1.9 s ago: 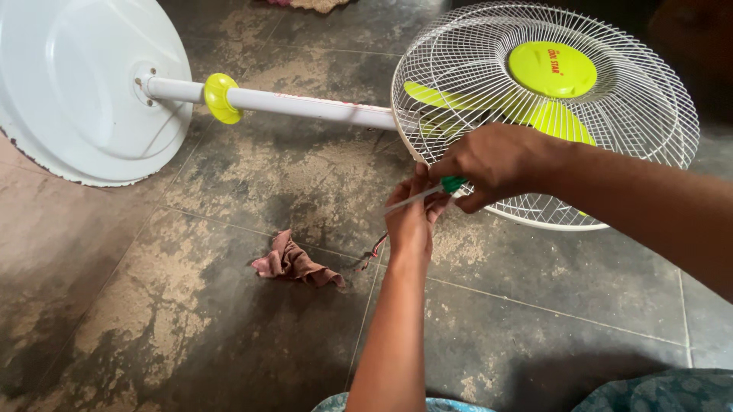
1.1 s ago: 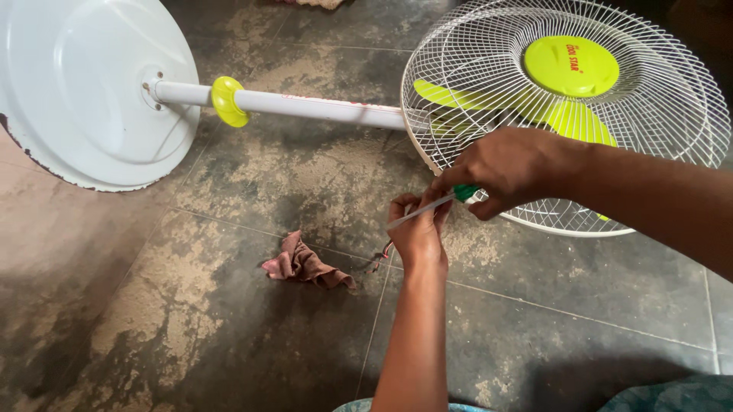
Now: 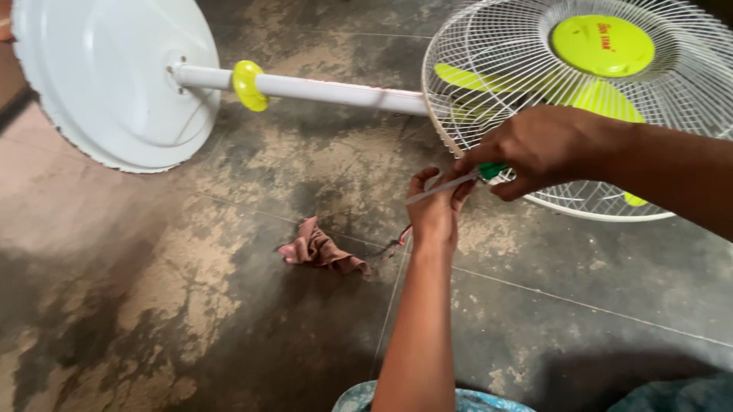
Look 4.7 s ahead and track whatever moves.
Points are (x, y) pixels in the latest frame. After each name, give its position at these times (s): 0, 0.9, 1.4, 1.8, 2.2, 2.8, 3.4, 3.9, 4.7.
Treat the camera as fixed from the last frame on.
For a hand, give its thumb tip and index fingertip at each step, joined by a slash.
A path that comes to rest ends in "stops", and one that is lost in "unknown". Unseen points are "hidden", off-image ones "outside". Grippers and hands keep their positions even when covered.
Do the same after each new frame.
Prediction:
left hand: (451, 174)/(435, 169) (450, 167)/(463, 166) (454, 164)/(464, 166) (451, 165)/(461, 171) (454, 163)/(463, 169) stops

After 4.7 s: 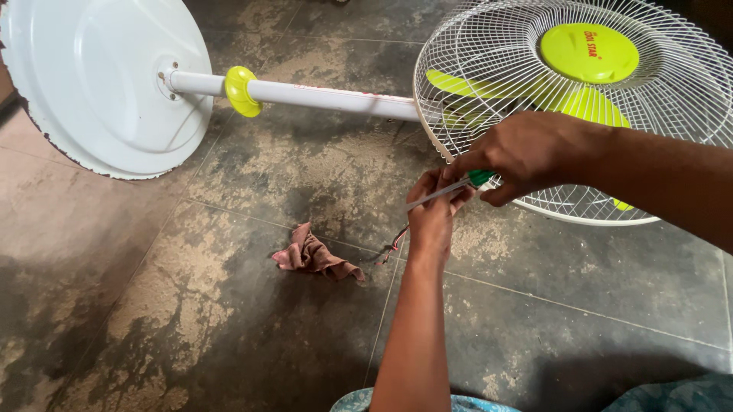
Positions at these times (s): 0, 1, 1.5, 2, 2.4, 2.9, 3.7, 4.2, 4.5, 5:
green-handled screwdriver: (460, 183) (511, 199) (513, 211) (510, 210) (514, 204) (511, 212) (517, 200) (548, 238) (551, 259) (548, 254)
small metal tool with a reddish cord: (400, 236) (398, 238) (394, 242) (392, 244) (398, 242) (398, 246) (452, 214) (458, 210) (466, 209) (468, 211)
left hand: (447, 167)/(458, 172) (445, 174)/(448, 178) (439, 172)/(443, 180) (443, 176)/(443, 179) (451, 183)/(450, 186) (450, 186)/(447, 191) (478, 205)/(456, 185) (480, 200)/(459, 188) stops
right hand: (484, 193)/(441, 178) (506, 217)/(526, 210) (521, 223)/(532, 215) (510, 217)/(530, 214) (491, 216)/(528, 209) (483, 213)/(530, 218) (487, 205)/(534, 203) (535, 250)/(553, 233) (566, 273)/(558, 262) (559, 268)/(552, 254)

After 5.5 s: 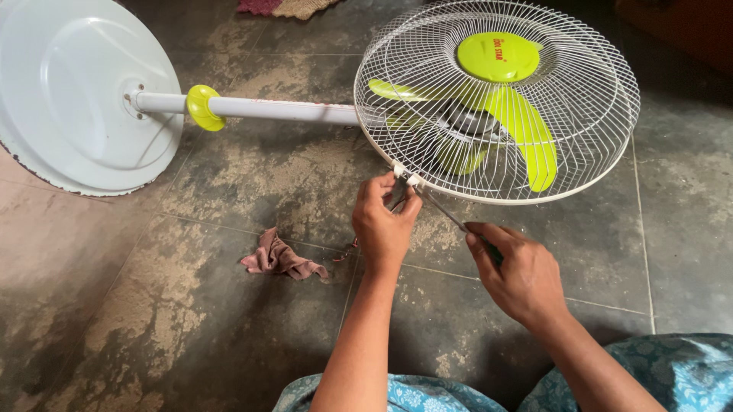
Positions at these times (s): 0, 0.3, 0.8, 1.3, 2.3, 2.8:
right hand: (471, 239)/(470, 228) (469, 243)/(468, 223) (474, 232)/(469, 223) (463, 241)/(476, 230) (468, 235)/(480, 213) (468, 233)/(476, 221)

